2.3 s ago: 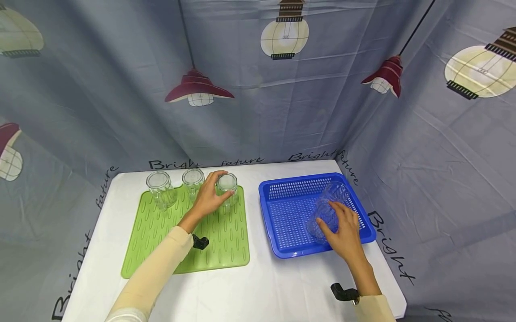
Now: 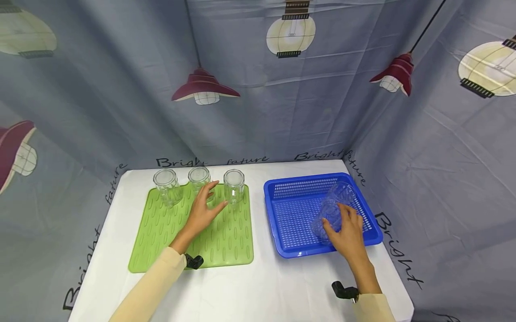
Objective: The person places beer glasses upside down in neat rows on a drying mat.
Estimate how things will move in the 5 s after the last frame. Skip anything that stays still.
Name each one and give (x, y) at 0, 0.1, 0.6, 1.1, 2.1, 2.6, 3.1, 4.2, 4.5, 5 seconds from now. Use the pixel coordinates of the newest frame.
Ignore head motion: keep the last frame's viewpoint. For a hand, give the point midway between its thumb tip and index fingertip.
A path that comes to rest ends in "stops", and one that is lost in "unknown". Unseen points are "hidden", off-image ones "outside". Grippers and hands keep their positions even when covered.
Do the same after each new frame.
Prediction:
clear glass beer mug: (327, 221) (327, 221) (327, 221) (327, 221) (326, 220) (325, 219) (323, 218) (310, 209) (305, 205) (299, 204)
left hand: (228, 192) (227, 194) (212, 205) (184, 216) (166, 238) stops
right hand: (338, 213) (338, 213) (338, 212) (338, 212) (338, 213) (338, 212) (336, 209) (320, 199) (315, 196) (309, 194)

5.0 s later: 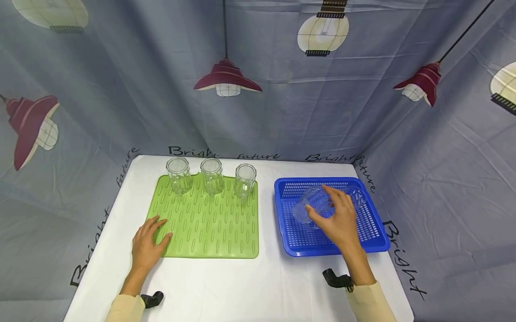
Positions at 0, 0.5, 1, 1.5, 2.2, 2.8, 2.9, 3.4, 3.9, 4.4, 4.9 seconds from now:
clear glass beer mug: (312, 206) (304, 204) (293, 202) (286, 200) (275, 199) (265, 200) (263, 201) (254, 200) (248, 201) (240, 202) (237, 203)
left hand: (174, 228) (174, 228) (174, 228) (174, 227) (174, 228) (186, 226) (188, 226) (198, 222) (216, 213) (228, 212) (233, 211)
right hand: (322, 197) (312, 196) (302, 194) (295, 192) (282, 192) (270, 193) (268, 193) (259, 191) (252, 191) (244, 193) (240, 195)

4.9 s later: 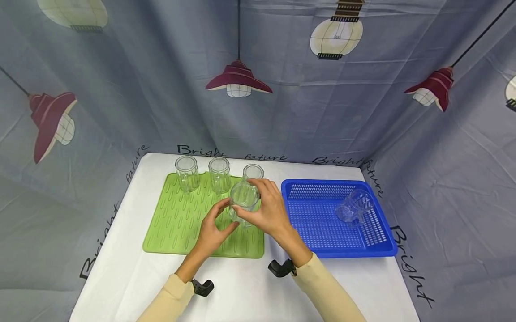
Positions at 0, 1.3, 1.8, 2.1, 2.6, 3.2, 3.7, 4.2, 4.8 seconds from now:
clear glass beer mug: (244, 203) (242, 207) (245, 206) (245, 207) (246, 207) (244, 206) (225, 218) (222, 217) (216, 214)
left hand: (240, 211) (242, 214) (243, 216) (243, 216) (244, 215) (238, 214) (233, 211) (231, 211) (224, 208)
right hand: (248, 195) (248, 197) (256, 196) (264, 195) (271, 195) (272, 197) (274, 195) (276, 196) (283, 196)

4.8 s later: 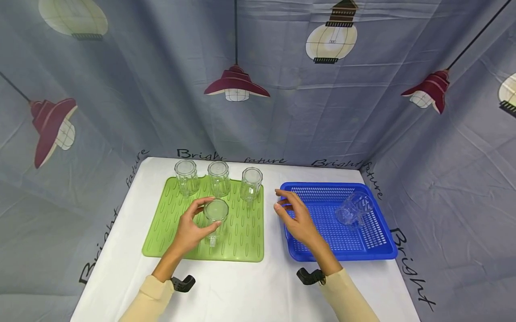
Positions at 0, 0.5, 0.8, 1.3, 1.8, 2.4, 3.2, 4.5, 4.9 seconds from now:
clear glass beer mug: (215, 217) (205, 211) (200, 207) (198, 205) stops
left hand: (223, 211) (211, 205) (205, 200) (202, 198) (201, 198) (199, 199) (183, 202) (178, 222) (180, 224)
right hand: (281, 199) (290, 203) (294, 205) (301, 207) (306, 209) (307, 208) (314, 207) (340, 202) (345, 200)

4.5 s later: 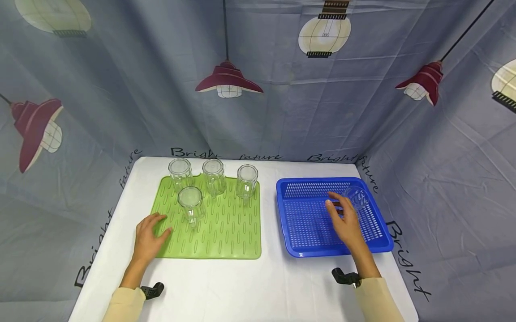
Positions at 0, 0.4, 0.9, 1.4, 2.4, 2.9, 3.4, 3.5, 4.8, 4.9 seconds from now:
left hand: (174, 222) (175, 224) (176, 224) (176, 225) (177, 225) (177, 225) (177, 225) (177, 224) (182, 226) (183, 227)
right hand: (336, 198) (341, 195) (349, 191) (349, 193) (358, 192) stops

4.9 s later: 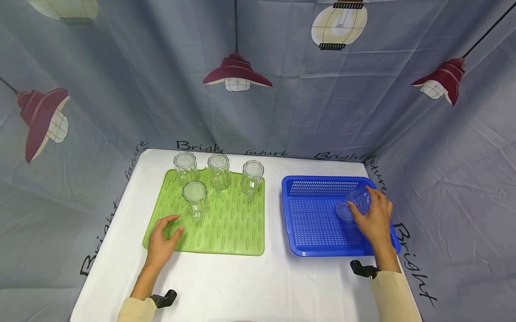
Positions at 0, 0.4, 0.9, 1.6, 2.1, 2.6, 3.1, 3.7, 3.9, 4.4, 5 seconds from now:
clear glass beer mug: (353, 202) (349, 202) (342, 199) (331, 197) (321, 195) (308, 192) (299, 192) (288, 194) (283, 195) (273, 197) (261, 203)
left hand: (187, 222) (197, 230) (206, 232) (215, 230) (220, 225) (225, 224) (226, 223) (233, 221) (235, 220) (239, 215) (251, 216)
right hand: (367, 195) (362, 193) (353, 190) (340, 188) (328, 186) (314, 185) (304, 185) (291, 187) (286, 188) (275, 191) (261, 198)

